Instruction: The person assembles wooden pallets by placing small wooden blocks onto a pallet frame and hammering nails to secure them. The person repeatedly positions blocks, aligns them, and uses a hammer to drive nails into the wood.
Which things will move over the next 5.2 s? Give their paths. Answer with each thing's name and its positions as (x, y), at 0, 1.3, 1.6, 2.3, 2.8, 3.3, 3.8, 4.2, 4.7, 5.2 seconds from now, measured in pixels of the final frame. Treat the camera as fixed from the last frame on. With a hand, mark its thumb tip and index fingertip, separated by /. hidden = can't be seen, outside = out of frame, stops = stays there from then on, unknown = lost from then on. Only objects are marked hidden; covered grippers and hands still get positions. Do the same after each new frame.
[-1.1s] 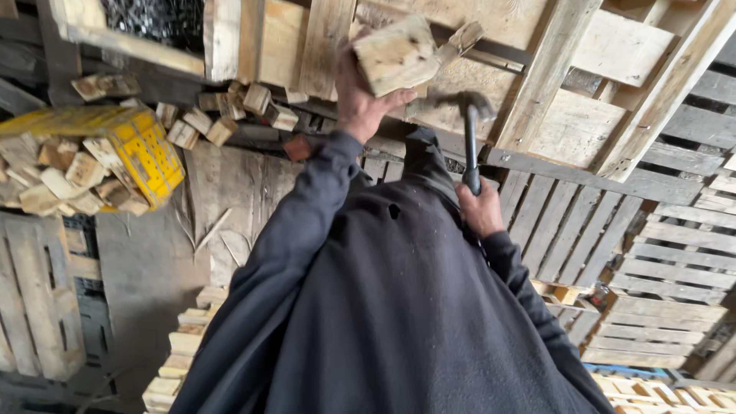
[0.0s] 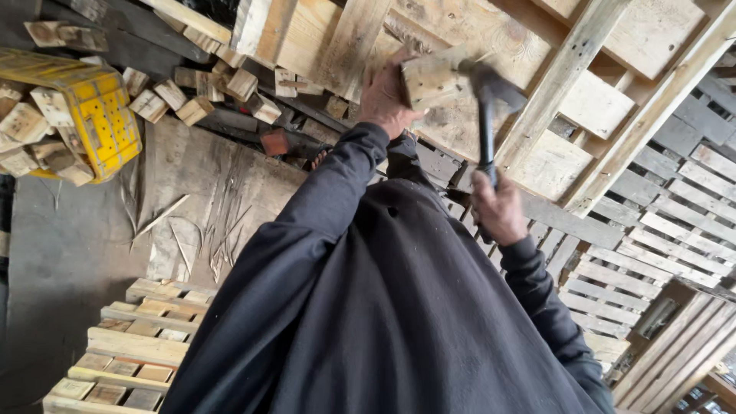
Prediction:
claw hammer: (486, 124) (538, 140) (619, 113) (583, 121) (572, 126) (577, 131) (558, 135) (559, 135) (445, 106) (438, 87)
pale wooden block: (435, 79) (454, 72) (465, 52) (466, 42) stops
wooden block with nail holes: hidden hidden hidden (428, 91) (428, 91) (416, 95) (411, 91) (409, 80) (412, 76) (417, 79)
left hand: (432, 110)/(408, 55) (434, 107)/(416, 60) (420, 61)/(418, 59) unknown
right hand: (487, 174)/(482, 181) (481, 193)/(473, 203) (508, 188)/(496, 198) (497, 180)/(486, 194) (488, 181)/(476, 195) (490, 178)/(478, 192) (494, 174)/(481, 188) (500, 177)/(490, 191) (449, 158)/(452, 170) (459, 158)/(463, 157)

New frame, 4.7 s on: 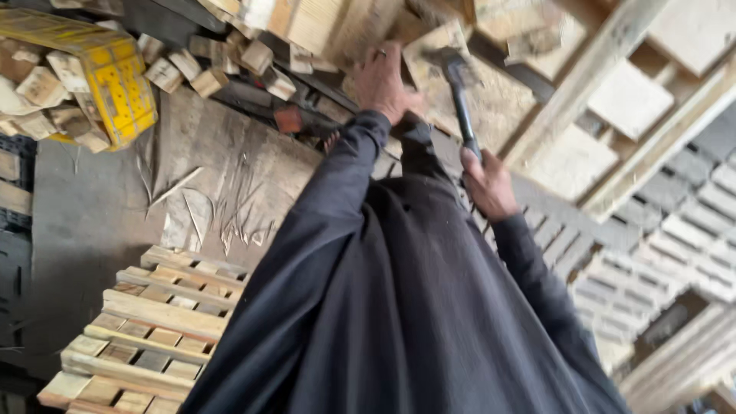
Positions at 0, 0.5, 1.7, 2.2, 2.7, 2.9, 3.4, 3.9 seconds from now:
claw hammer: (461, 106) (454, 79) (716, 17) outside outside (630, 21) (604, 62) (484, 138)
pale wooden block: (504, 14) (504, 14) (504, 14) (504, 14) outside outside (419, 68) (421, 73)
wooden block with nail holes: (435, 55) (439, 58) (522, 2) outside stops
broken wood scrap: (534, 43) (534, 43) (534, 43) (579, 25) hidden hidden hidden hidden
left hand: (424, 97)/(400, 45) (422, 106)/(401, 49) (490, 48)/outside (446, 7)/outside outside (328, 14)/(374, 20) (411, 106)/(384, 56) (414, 112)/(394, 60)
right hand: (467, 147)/(469, 161) (478, 149)/(482, 148) (546, 125)/(580, 115) (567, 62)/(578, 44) (544, 42)/outside (552, 96)/(591, 64) (562, 128)/(574, 130) (479, 155)/(479, 155)

